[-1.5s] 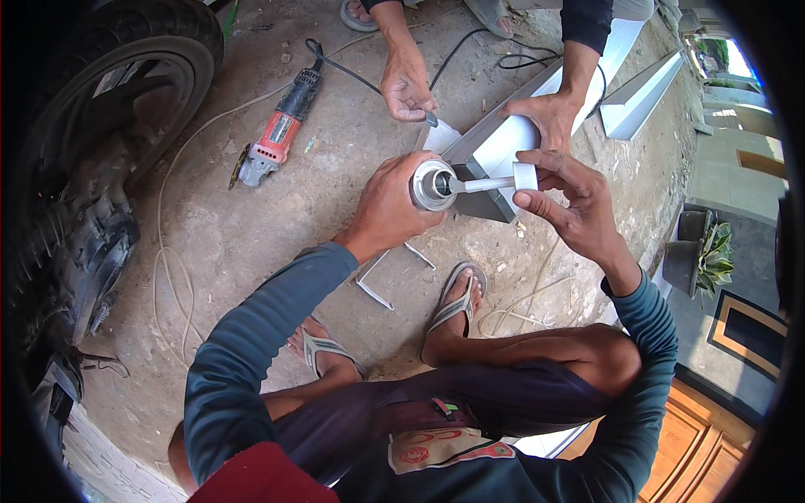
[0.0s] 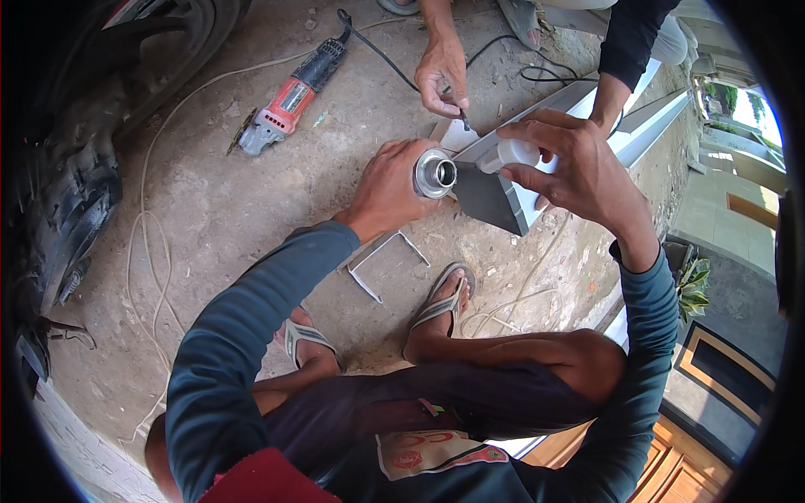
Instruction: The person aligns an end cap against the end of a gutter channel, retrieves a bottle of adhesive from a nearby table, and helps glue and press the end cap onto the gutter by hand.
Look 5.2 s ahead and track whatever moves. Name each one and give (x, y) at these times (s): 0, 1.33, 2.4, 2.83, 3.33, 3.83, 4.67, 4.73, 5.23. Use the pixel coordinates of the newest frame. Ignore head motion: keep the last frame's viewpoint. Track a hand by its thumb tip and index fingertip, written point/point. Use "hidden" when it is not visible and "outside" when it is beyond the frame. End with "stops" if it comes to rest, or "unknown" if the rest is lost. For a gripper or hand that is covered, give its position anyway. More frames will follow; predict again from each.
metal adhesive can: (433, 174) (407, 173) (402, 172) (409, 172) (409, 175) (410, 177) (420, 183) (421, 186) (427, 230)
white lid with applicator brush: (517, 153) (508, 125) (520, 116) (525, 118) (521, 117) (512, 126) (488, 179) (472, 192) (442, 232)
left hand: (434, 197)/(437, 146) (415, 199)/(414, 147) (412, 198)/(408, 147) (418, 200)/(417, 146) (417, 203)/(417, 148) (418, 205)/(419, 149) (430, 212)/(431, 154) (432, 215)/(434, 157) (434, 255)/(447, 194)
right hand: (515, 173)/(509, 134) (498, 140)/(497, 104) (513, 132)/(511, 93) (517, 138)/(517, 99) (511, 132)/(515, 99) (504, 141)/(506, 106) (483, 207)/(478, 166) (472, 215)/(465, 174) (468, 252)/(443, 226)

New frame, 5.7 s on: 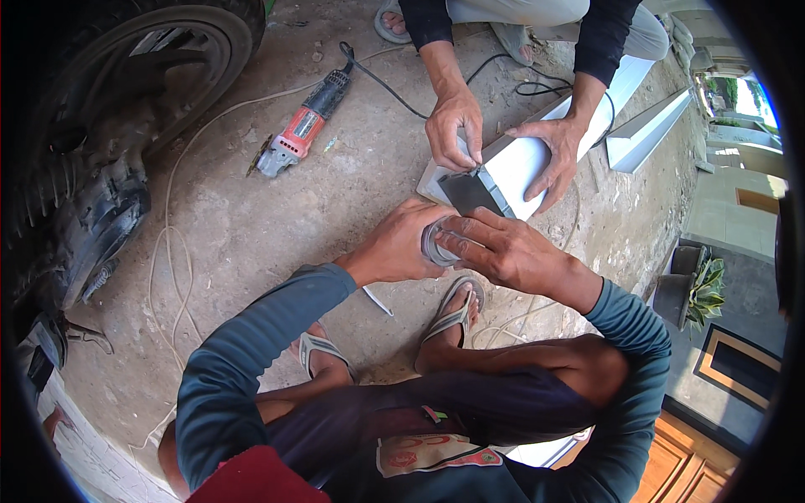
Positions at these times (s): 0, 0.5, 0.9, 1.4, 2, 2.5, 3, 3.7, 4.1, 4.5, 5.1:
right hand: (470, 262)/(440, 233) (474, 262)/(452, 239) (474, 263)/(451, 240) (477, 264)/(449, 242) (478, 267)/(449, 245) (471, 267)/(449, 245) (465, 270)/(448, 246) (465, 270)/(453, 245) (472, 268)/(454, 244) (472, 271)/(452, 245) (477, 267)/(464, 250)

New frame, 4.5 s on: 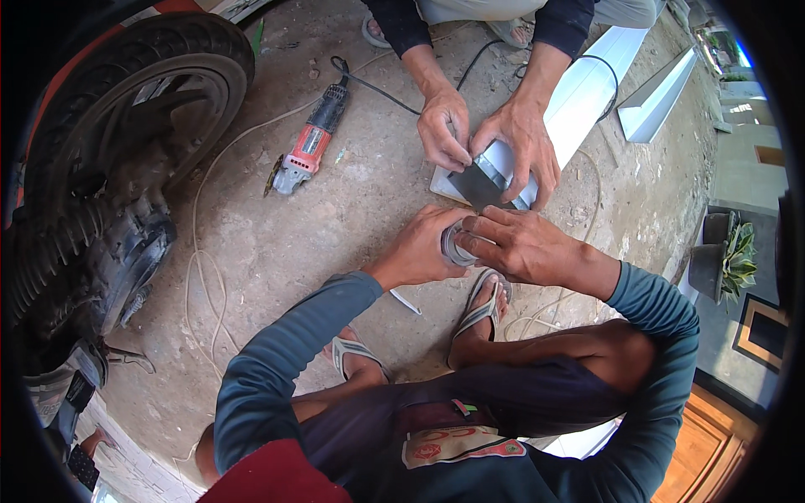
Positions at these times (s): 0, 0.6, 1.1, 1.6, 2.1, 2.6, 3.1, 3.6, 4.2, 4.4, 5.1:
metal adhesive can: (454, 243) (457, 244) (459, 245) (458, 245) (458, 246) (454, 240) (451, 250) (340, 252) (254, 244) stops
white lid with applicator brush: (463, 241) (465, 242) (467, 243) (467, 244) (466, 246) (467, 242) (465, 247) (344, 254) (239, 247) stops
left hand: (464, 271)/(471, 214) (464, 271)/(472, 216) (465, 271)/(473, 216) (465, 272)/(472, 216) (464, 274)/(472, 217) (464, 272)/(469, 213) (463, 280)/(465, 223) (342, 280)/(349, 234) (250, 268)/(232, 216) (299, 235)/(299, 182) (469, 177)/(450, 149)
right hand: (488, 262)/(465, 239) (492, 258)/(476, 242) (493, 259)/(469, 238) (493, 263)/(464, 239) (491, 262)/(466, 239) (494, 257)/(464, 231) (467, 267)/(483, 238) (472, 280)/(490, 247) (580, 201)/(590, 181) (575, 180)/(573, 139) (573, 186)/(571, 144)

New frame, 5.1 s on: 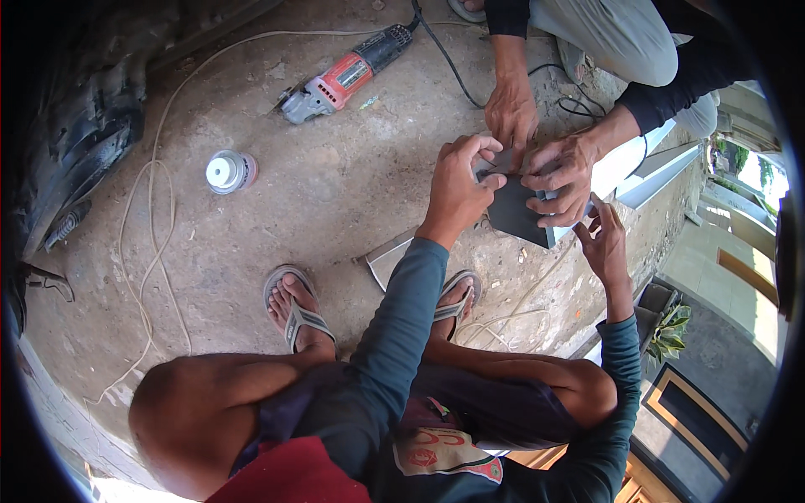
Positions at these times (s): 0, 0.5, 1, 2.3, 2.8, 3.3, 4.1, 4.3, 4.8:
left hand: (501, 183)/(495, 149) (510, 198)/(501, 166) (501, 200)/(493, 166) (466, 191)/(473, 162) (502, 194)/(506, 169) (502, 199)/(506, 168) stops
right hand: (576, 227)/(592, 192) (574, 234)/(593, 196) (573, 233)/(593, 197) (565, 231)/(590, 192) (563, 231)/(588, 193) (558, 232)/(585, 193) stops

